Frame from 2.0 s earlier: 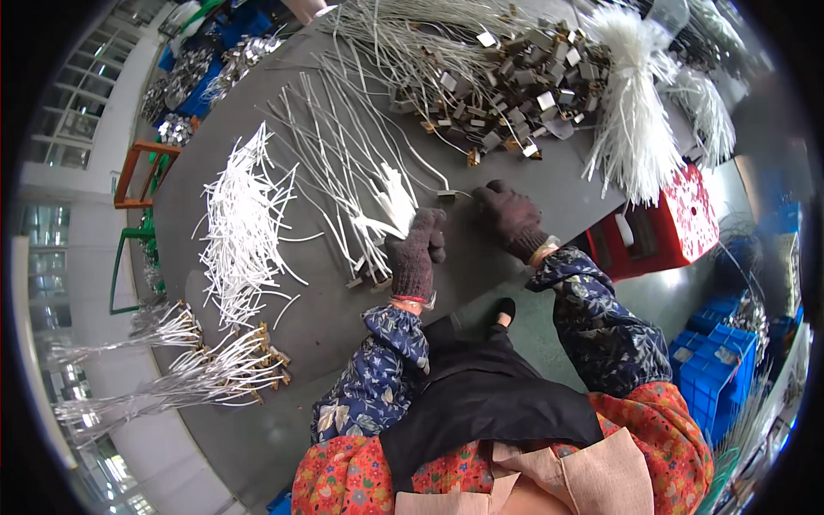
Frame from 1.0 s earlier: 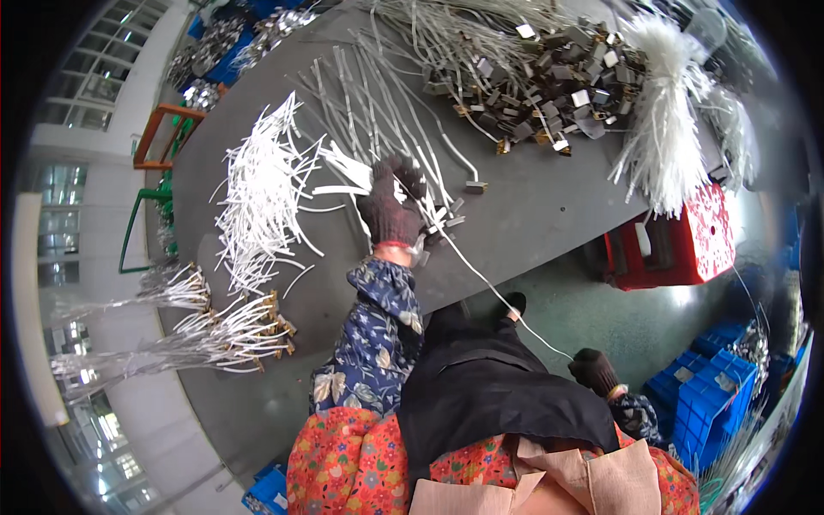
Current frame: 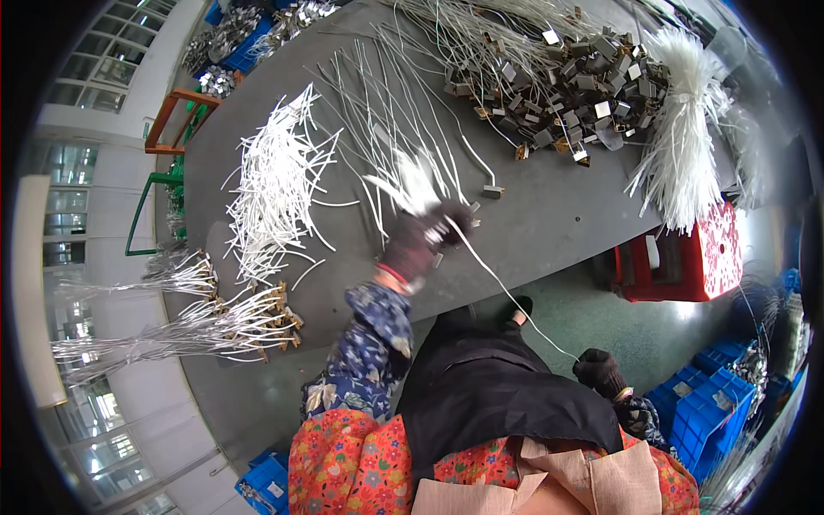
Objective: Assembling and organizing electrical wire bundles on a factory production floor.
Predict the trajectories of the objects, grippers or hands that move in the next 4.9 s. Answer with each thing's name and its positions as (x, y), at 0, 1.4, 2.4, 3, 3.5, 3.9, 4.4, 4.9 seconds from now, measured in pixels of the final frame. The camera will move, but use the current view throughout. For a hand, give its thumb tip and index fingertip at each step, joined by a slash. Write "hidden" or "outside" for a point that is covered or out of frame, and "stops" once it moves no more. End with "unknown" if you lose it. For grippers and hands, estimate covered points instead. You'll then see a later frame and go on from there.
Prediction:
wire bundle with brass terminals: (393, 129) (393, 129) (401, 95) outside (389, 70) (366, 90) (486, 185) (419, 113)
handful of white sleeves: (409, 184) (384, 197) hidden hidden hidden hidden hidden hidden
left hand: (445, 205)/(465, 211) (395, 206)/(385, 210) (370, 182)/(358, 163) (279, 28)/(302, 23) (351, 20)/outside outside outside outside
right hand: (578, 365)/(580, 369) (493, 175)/(497, 163) (442, 176)/(442, 161) (409, 185)/(382, 132) (368, 142)/(366, 129) (445, 26)/outside outside outside

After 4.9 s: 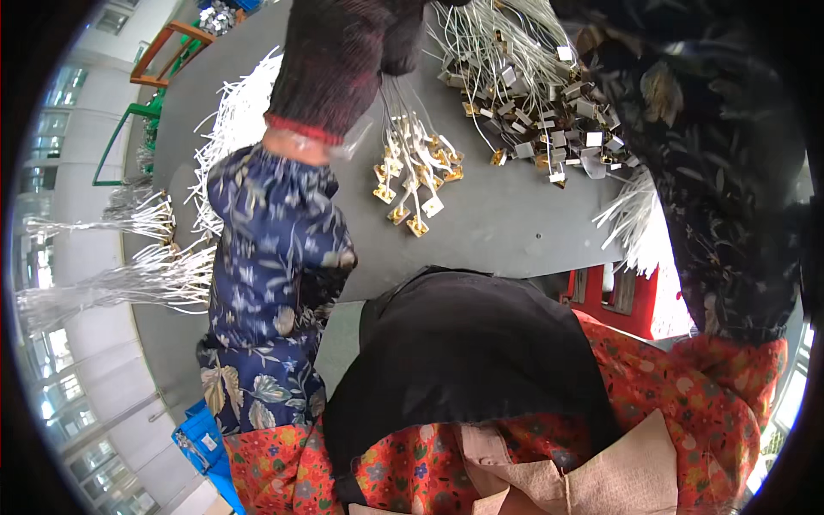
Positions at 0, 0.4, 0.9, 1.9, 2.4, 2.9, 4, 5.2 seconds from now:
wire bundle with brass terminals: (397, 103) (439, 74) (353, 124) (389, 151) (353, 192) (366, 198) (405, 166) (411, 128)
left hand: outside outside (178, 57)/outside (157, 166)/(273, 135) (204, 150)/(227, 162) (225, 148)/(247, 176) (303, 135)/(382, 146) (375, 166)/(405, 151)
right hand: outside outside (459, 179)/(460, 178) (458, 170)/(462, 158) (414, 188)/(417, 183) (426, 183)/(424, 176) (562, 224)/(563, 222) (425, 53)/(411, 60)

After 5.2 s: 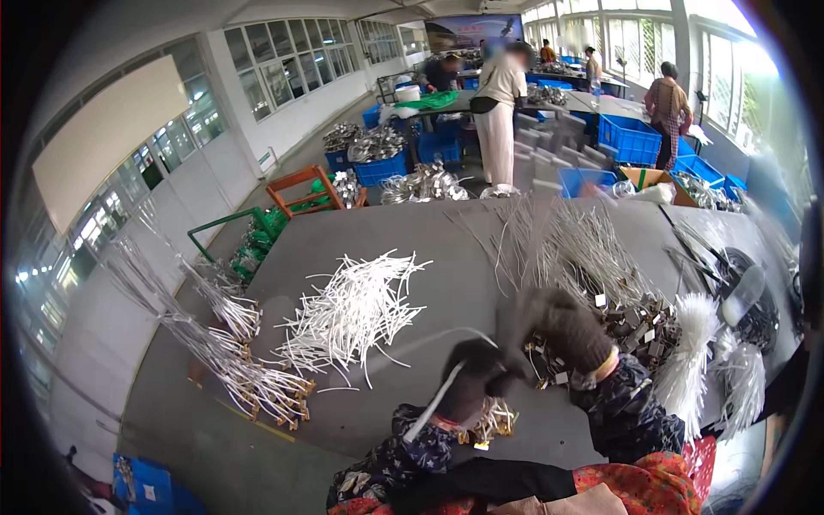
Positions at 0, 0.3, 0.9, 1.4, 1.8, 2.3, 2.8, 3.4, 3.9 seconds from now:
wire bundle with brass terminals: (512, 354) (531, 359) (539, 353) (543, 325) (540, 322) (550, 330) (543, 341) (541, 343) (538, 328)
white tie strip: (444, 386) (457, 400) (522, 337) (488, 332) (570, 381) (557, 407) (551, 361) (531, 340) (503, 320)
left hand: (493, 367)/(505, 365) (517, 356)/(534, 358) (509, 305)/(530, 324) (522, 374)/(511, 359) (508, 380)/(500, 343) (534, 383)/(536, 356) (513, 341)/(514, 322) (475, 296)/(495, 322) (537, 396)/(523, 376)
right hand: (527, 319)/(517, 318) (544, 319)/(538, 319) (548, 395)/(557, 362) (527, 376)/(526, 345) (532, 388)/(534, 368) (548, 367)/(532, 351) (557, 361)/(559, 343) (555, 393)/(555, 379) (539, 390)/(531, 358)

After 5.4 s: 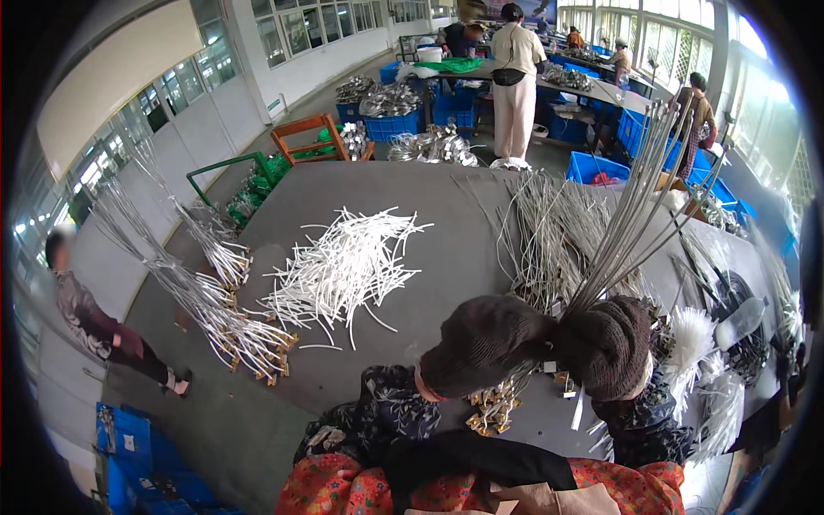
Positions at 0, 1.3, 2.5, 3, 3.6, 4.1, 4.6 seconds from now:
wire bundle with brass terminals: (564, 322) (308, 328) (184, 266) (168, 245) (197, 215) (188, 223) (167, 239)
white tie strip: (566, 380) (317, 283) (197, 285) (181, 248) (198, 229) (210, 217) hidden
left hand: (545, 347)/(553, 320) (323, 449)/(323, 442) (168, 256)/(171, 228) (152, 228)/(157, 216) (180, 187)/(179, 163) (168, 203)/(173, 182) (146, 216)/(154, 198)
right hand: (571, 353)/(563, 330) (294, 286)/(294, 277) (189, 275)/(205, 260) (171, 257)/(182, 242) (196, 224)/(200, 191) (203, 244)/(200, 213) (183, 260)/(184, 239)

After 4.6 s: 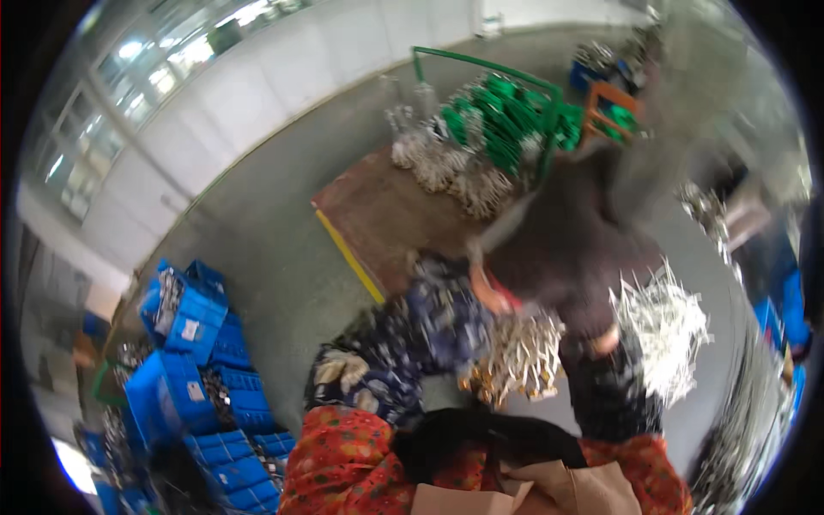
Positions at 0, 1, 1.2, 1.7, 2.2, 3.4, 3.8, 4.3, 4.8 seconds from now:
wire bundle with brass terminals: (566, 264) (206, 302) (206, 320) (188, 295) (223, 234) (307, 147) (299, 125) (327, 115) (359, 116)
left hand: (655, 259)/(644, 194) (206, 290)/(199, 279) (196, 308)/(191, 303) (180, 282)/(177, 283) (221, 227)/(218, 226) (300, 150)/(304, 147) (299, 133)/(302, 132) (322, 124)/(329, 123) (355, 122)/(356, 122)
right hand: (523, 278)/(536, 237) (268, 317)/(279, 313) (295, 300)/(304, 302) (271, 265)/(280, 265) (317, 288)/(324, 294) (299, 184)/(303, 190) (279, 165)/(283, 170) (307, 158)/(311, 164) (343, 135)/(352, 140)

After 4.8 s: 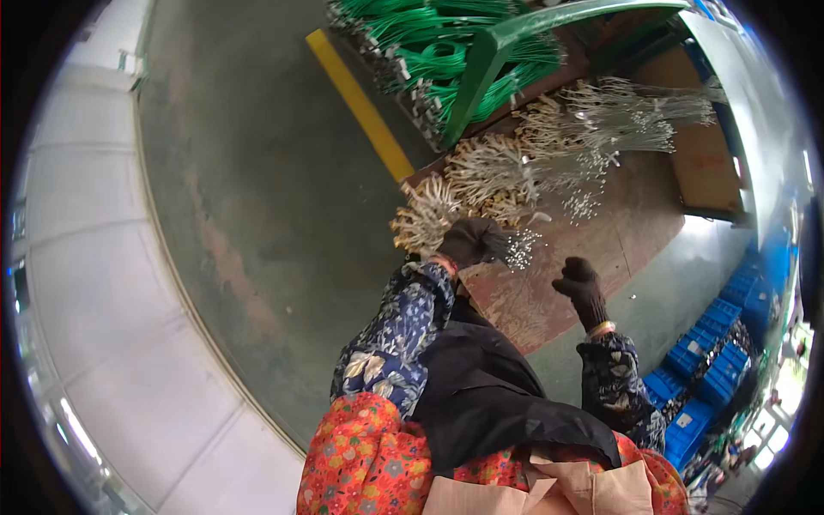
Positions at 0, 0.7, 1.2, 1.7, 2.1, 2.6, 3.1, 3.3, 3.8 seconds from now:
wire bundle with brass terminals: (457, 229) (469, 197) (495, 188) (489, 185) (484, 191) (439, 166) (458, 170) (465, 170) (463, 160)
left hand: (494, 244)/(495, 242) (497, 204)/(501, 190) (527, 189)/(526, 180) (509, 195)/(507, 179) (480, 181)/(477, 178) (433, 160)/(440, 152) (450, 171)/(455, 165) (458, 186)/(463, 168) (461, 194)/(450, 172)
right hand: (558, 279)/(565, 261) (505, 195)/(500, 180) (515, 190)/(511, 183) (510, 188)/(504, 177) (538, 223)/(550, 224) (465, 336)/(470, 335) (465, 357)/(463, 358) (504, 293)/(494, 298) (507, 153)/(493, 164)

